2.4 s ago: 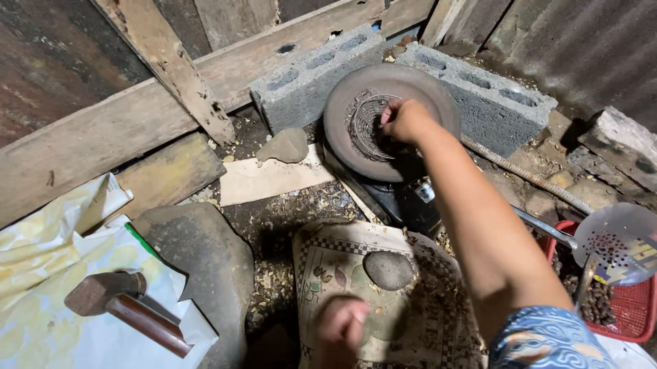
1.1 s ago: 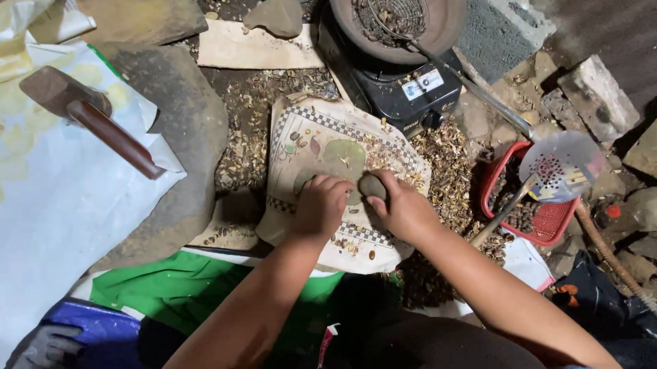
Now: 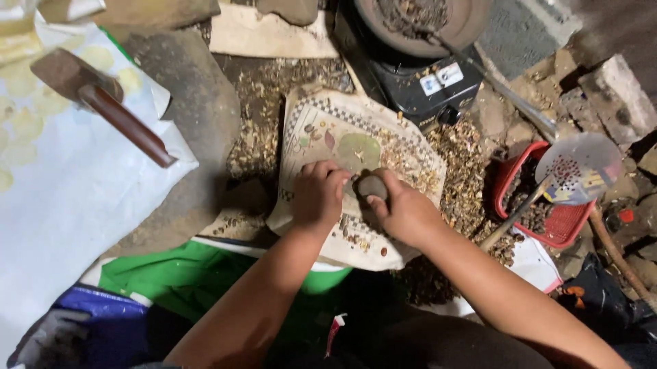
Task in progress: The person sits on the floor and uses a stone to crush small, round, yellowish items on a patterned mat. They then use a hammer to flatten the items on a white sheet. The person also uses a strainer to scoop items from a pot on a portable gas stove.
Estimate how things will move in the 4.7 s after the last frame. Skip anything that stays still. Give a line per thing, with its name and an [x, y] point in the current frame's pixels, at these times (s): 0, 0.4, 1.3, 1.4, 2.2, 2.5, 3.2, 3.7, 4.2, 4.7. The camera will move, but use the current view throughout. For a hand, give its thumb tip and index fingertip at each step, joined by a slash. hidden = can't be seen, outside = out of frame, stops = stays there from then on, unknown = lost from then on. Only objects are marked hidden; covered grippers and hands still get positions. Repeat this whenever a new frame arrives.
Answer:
round grey stone: [372, 187] [366, 191] [367, 168] [362, 171] [348, 159] [368, 162] [386, 172] [384, 167] [377, 180] [379, 182]
handful of small yellowish seeds: hidden hidden [344, 181] [344, 181] [344, 181] [344, 181] [362, 177] [361, 182] [359, 190] [359, 190]
left hand: [344, 182]/[348, 178] [333, 182]/[341, 173] [336, 192]/[332, 182] [330, 192]/[328, 185] [331, 184]/[333, 170] [331, 185]/[331, 176] [359, 183]/[354, 173] [358, 199]/[348, 159] [327, 190]/[335, 172] [327, 200]/[332, 187]
right hand: [374, 204]/[377, 179] [366, 207]/[366, 184] [361, 178]/[367, 157] [362, 184]/[368, 159] [349, 170]/[351, 146] [357, 175]/[365, 152] [384, 187]/[388, 159] [380, 184]/[387, 163] [376, 194]/[380, 169] [374, 204]/[377, 177]

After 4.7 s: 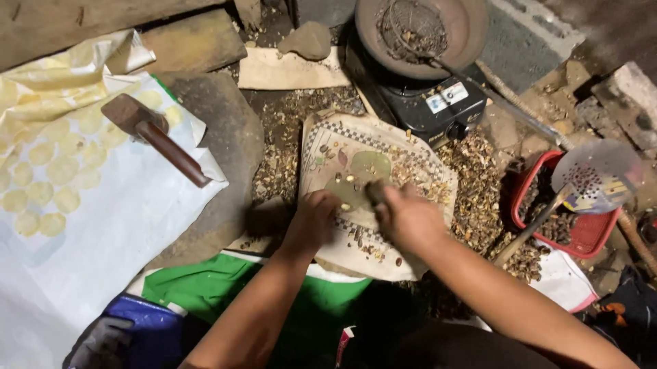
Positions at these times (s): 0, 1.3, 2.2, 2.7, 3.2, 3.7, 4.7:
round grey stone: [377, 192] hidden hidden hidden [403, 181] stops
hammer with brown handle: [147, 128] [147, 128] [147, 128] [147, 128] [147, 128] [126, 106] [142, 134]
handful of small yellowish seeds: [347, 190] [347, 190] [356, 205] [360, 214] hidden hidden hidden
left hand: [336, 213]/[340, 201] [340, 194]/[342, 196] [333, 183]/[341, 189] [341, 186]/[359, 187] [108, 169]/[102, 132] [86, 158]/[85, 150] [100, 166]/[111, 164]
right hand: [376, 213]/[378, 188] [364, 180]/[361, 176] [355, 197]/[351, 198] [379, 182]/[379, 176] [308, 148]/[300, 136] [151, 117]/[172, 110] [170, 149]/[190, 131]

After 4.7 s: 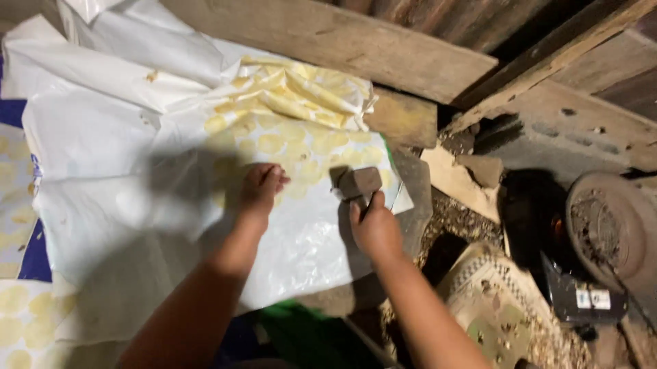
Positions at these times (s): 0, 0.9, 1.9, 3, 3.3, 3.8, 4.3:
hammer with brown handle: [363, 190] [449, 137] [364, 171] [402, 142] [323, 194] [343, 188] [337, 179]
left hand: [281, 170]/[282, 170] [321, 174]/[320, 173] [259, 176]/[255, 176] [307, 192]/[307, 180] [293, 195]/[290, 179] [279, 187]/[269, 167] [281, 189]/[269, 163]
right hand: [355, 203]/[373, 197] [403, 158]/[396, 189] [357, 193]/[376, 184] [390, 169]/[405, 166] [340, 210]/[353, 212] [338, 203]/[360, 200] [335, 199]/[352, 193]

